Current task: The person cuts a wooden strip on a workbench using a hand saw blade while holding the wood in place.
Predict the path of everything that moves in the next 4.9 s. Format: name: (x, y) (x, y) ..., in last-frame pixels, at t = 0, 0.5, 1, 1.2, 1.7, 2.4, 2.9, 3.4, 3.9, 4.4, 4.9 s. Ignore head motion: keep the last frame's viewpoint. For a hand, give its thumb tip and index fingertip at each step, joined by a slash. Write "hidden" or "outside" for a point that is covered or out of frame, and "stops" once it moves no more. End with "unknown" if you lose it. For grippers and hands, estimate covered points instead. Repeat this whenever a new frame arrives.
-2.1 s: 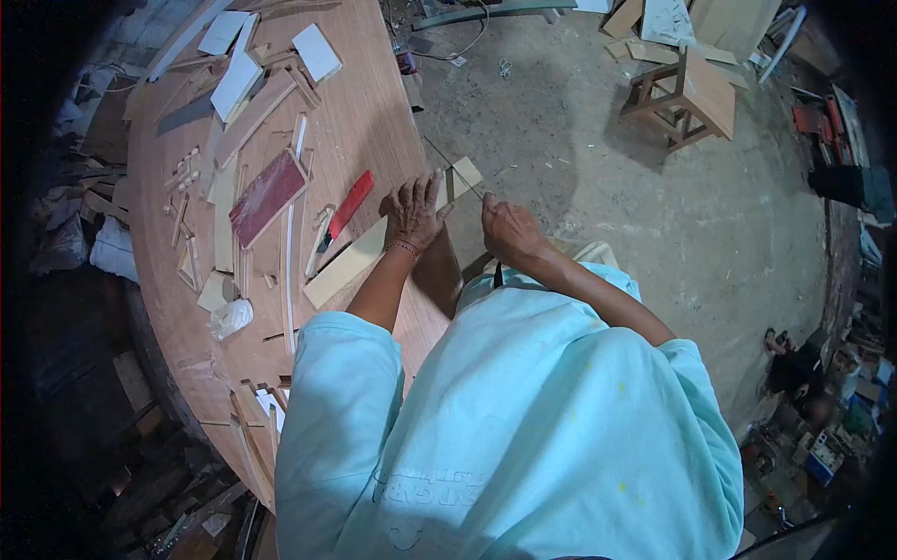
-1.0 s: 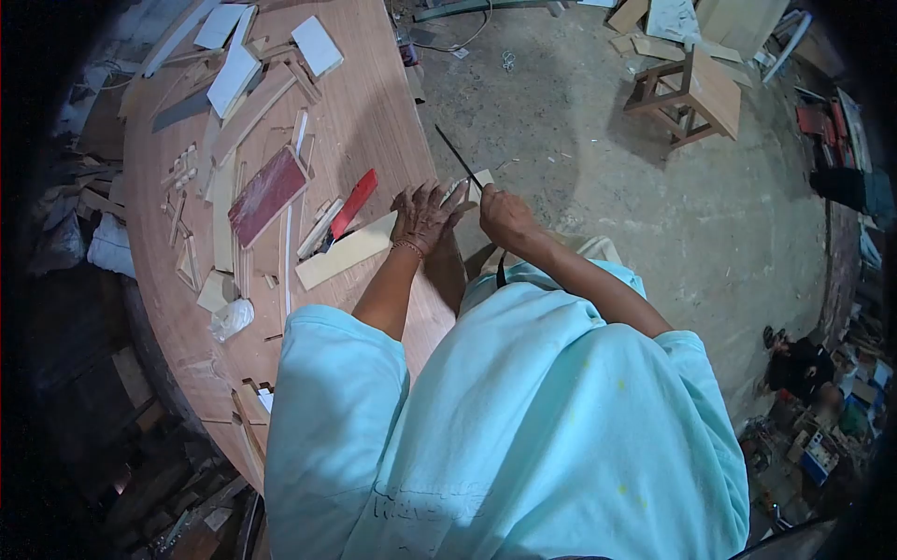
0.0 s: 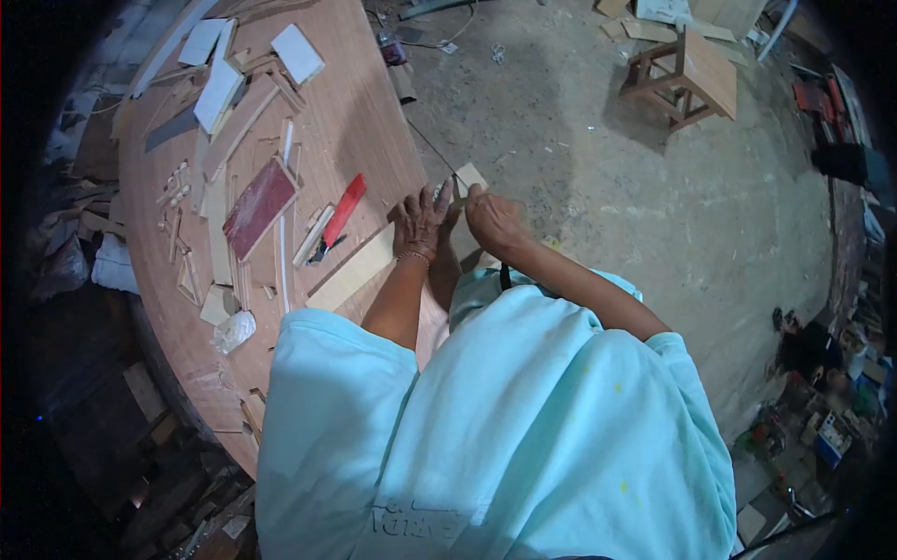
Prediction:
thin dark hacksaw blade: (443, 160) (450, 160) (452, 164) (452, 164) (451, 164) (449, 161) (450, 164) (450, 165) (439, 153) (462, 152) (456, 167)
left hand: (434, 212)/(449, 184) (450, 211)/(447, 178) (455, 212)/(450, 178) (455, 212)/(451, 179) (453, 211)/(450, 179) (454, 211)/(451, 179) (452, 212)/(451, 179) (453, 211)/(450, 180) (428, 209)/(450, 179) (450, 212)/(449, 179) (453, 211)/(452, 180)
right hand: (472, 203)/(482, 206) (487, 207)/(492, 204) (487, 207)/(490, 209) (486, 208)/(490, 211) (482, 206)/(488, 209) (486, 210)/(490, 210) (485, 212)/(489, 209) (480, 203)/(488, 214) (463, 194)/(470, 194) (498, 206)/(503, 207) (487, 208)/(492, 216)

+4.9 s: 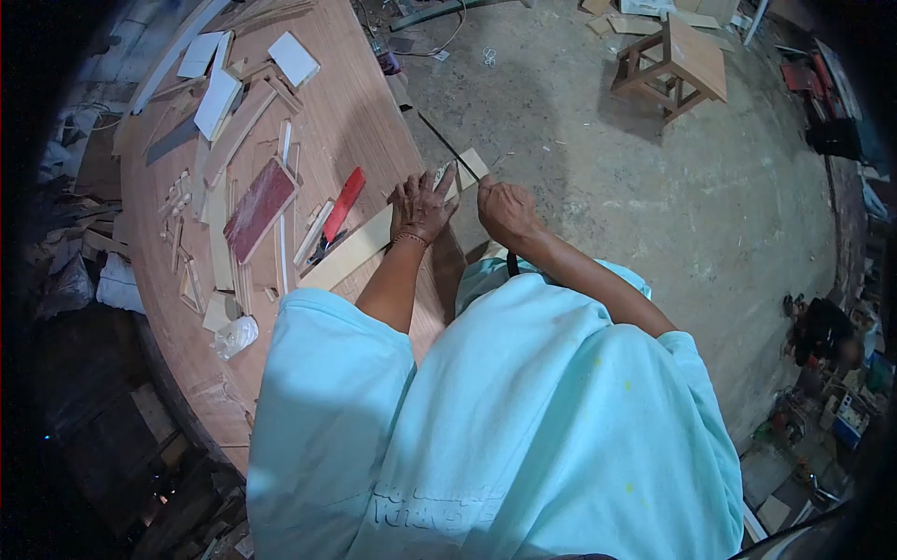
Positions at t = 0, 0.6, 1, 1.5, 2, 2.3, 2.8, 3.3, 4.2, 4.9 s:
thin dark hacksaw blade: (453, 150) (445, 148) (457, 157) (455, 142) (448, 148) (441, 137) (460, 156) (452, 142) (450, 140) (439, 132)
left hand: (453, 198)/(450, 167) (439, 194)/(443, 164) (453, 201)/(450, 167) (454, 201)/(451, 164) (447, 198)/(451, 164) (429, 195)/(440, 168) (453, 202)/(452, 164) (451, 201)/(454, 164) (453, 198)/(454, 163) (432, 197)/(442, 173)
right hand: (487, 188)/(493, 198) (474, 195)/(479, 189) (487, 190)/(494, 199) (488, 185)/(494, 189) (480, 190)/(484, 192) (460, 185)/(464, 182) (494, 194)/(497, 195) (481, 178)/(486, 183) (481, 184)/(487, 186) (455, 186)/(461, 176)

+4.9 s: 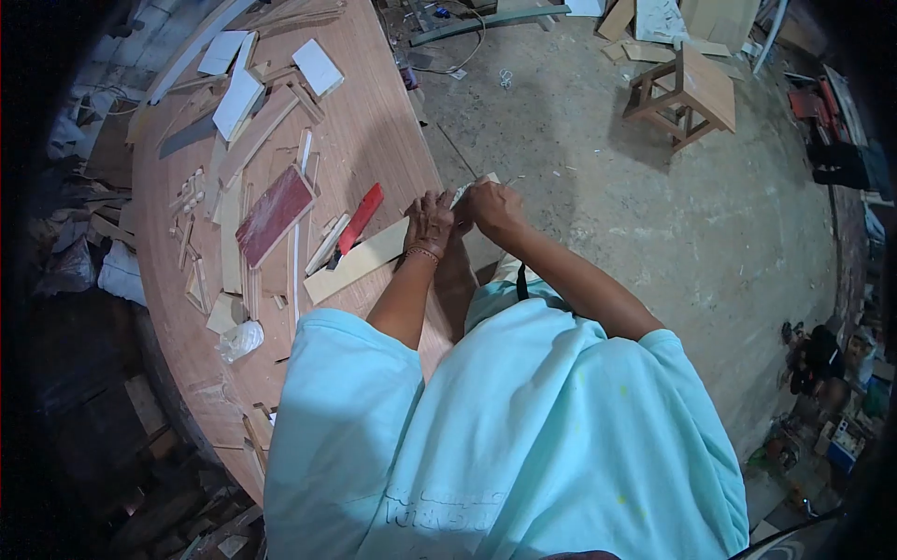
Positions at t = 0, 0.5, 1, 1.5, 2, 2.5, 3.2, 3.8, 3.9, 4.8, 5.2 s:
thin dark hacksaw blade: (460, 155) (477, 174) (479, 177) (477, 173) (485, 164) (479, 173) stops
left hand: (448, 218)/(459, 195) (469, 201)/(451, 175) (474, 212)/(455, 182) (463, 211)/(456, 189) (478, 215)/(456, 186) stops
right hand: (472, 209)/(479, 200) (505, 214)/(507, 218) (498, 230)/(500, 228) (492, 224)/(497, 225) (510, 215)/(516, 218) (502, 220)/(507, 222) (502, 224)/(508, 223) (498, 220)/(506, 223) (497, 222)/(506, 222) (508, 226)/(512, 225) (506, 219)/(509, 212)

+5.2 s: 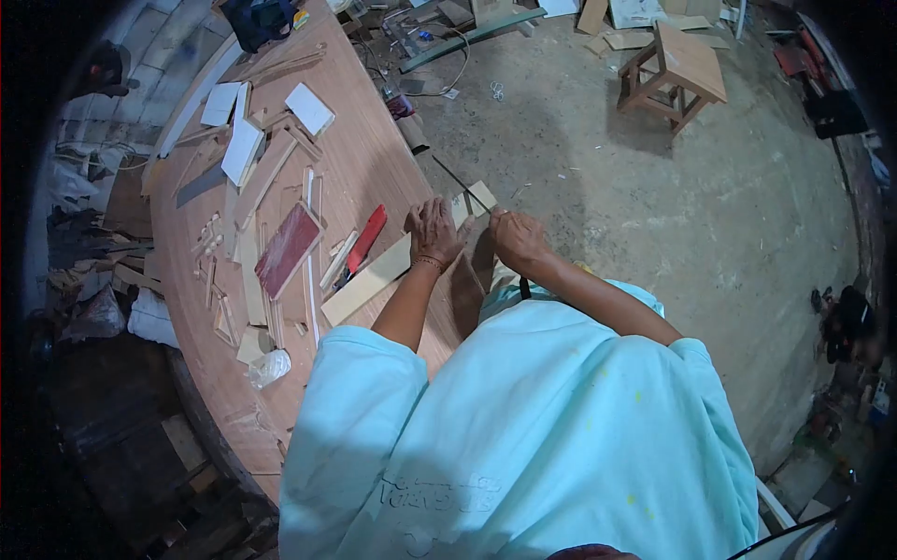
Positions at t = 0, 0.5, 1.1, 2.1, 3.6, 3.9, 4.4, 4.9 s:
thin dark hacksaw blade: (465, 188) (465, 188) (458, 173) (467, 181) (465, 180) (465, 182) (456, 172) (462, 177)
right hand: (496, 224)/(499, 217) (497, 226)/(503, 228) (476, 224)/(479, 218) (499, 228)/(505, 224) (492, 220)/(500, 227) (493, 223)/(500, 227) (477, 221)/(482, 213) (499, 221)/(505, 222)

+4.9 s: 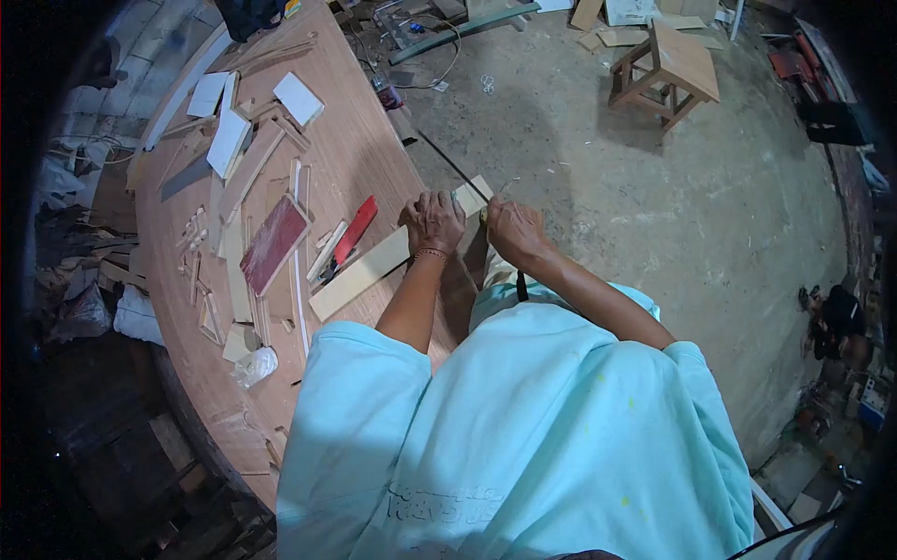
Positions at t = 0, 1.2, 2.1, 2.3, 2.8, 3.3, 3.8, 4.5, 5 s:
left hand: (456, 206)/(444, 198) (457, 202)/(446, 195) (473, 218)/(447, 188) stops

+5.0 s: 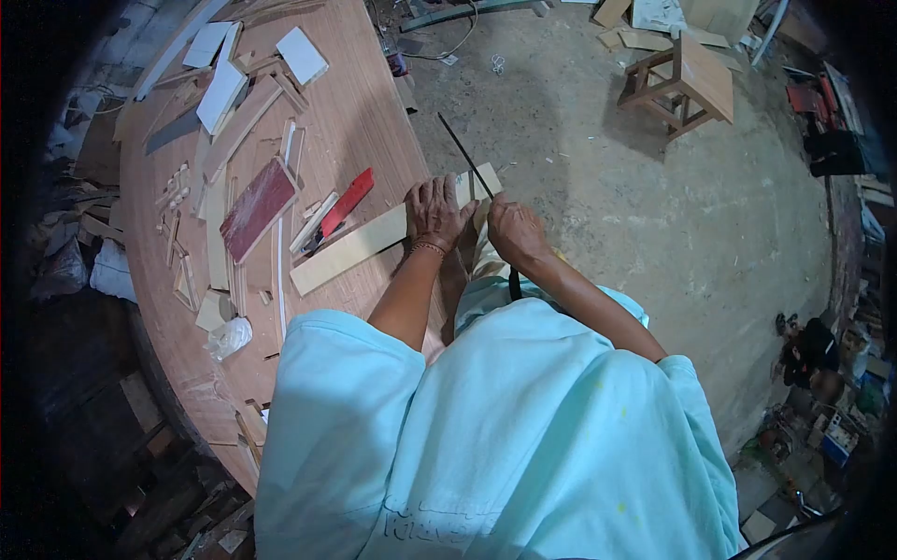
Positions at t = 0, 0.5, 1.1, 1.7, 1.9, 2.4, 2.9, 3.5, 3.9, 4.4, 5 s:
left hand: (473, 201)/(451, 173) (472, 202)/(450, 175) (449, 195)/(450, 175) (452, 195)/(450, 174) (451, 195)/(451, 175) (460, 199)/(449, 177) (468, 200)/(450, 174) (468, 199)/(447, 175) (457, 203)/(440, 178) (469, 200)/(451, 174) (463, 200)/(447, 175)
right hand: (497, 207)/(502, 211) (498, 212)/(502, 214) (485, 197)/(494, 198) (483, 203)/(494, 204) (482, 203)/(494, 204) (473, 188)/(481, 190) (486, 220)/(492, 213) (472, 201)/(481, 193) (472, 200)/(483, 197) (491, 218)/(500, 213) (474, 210)/(488, 197)

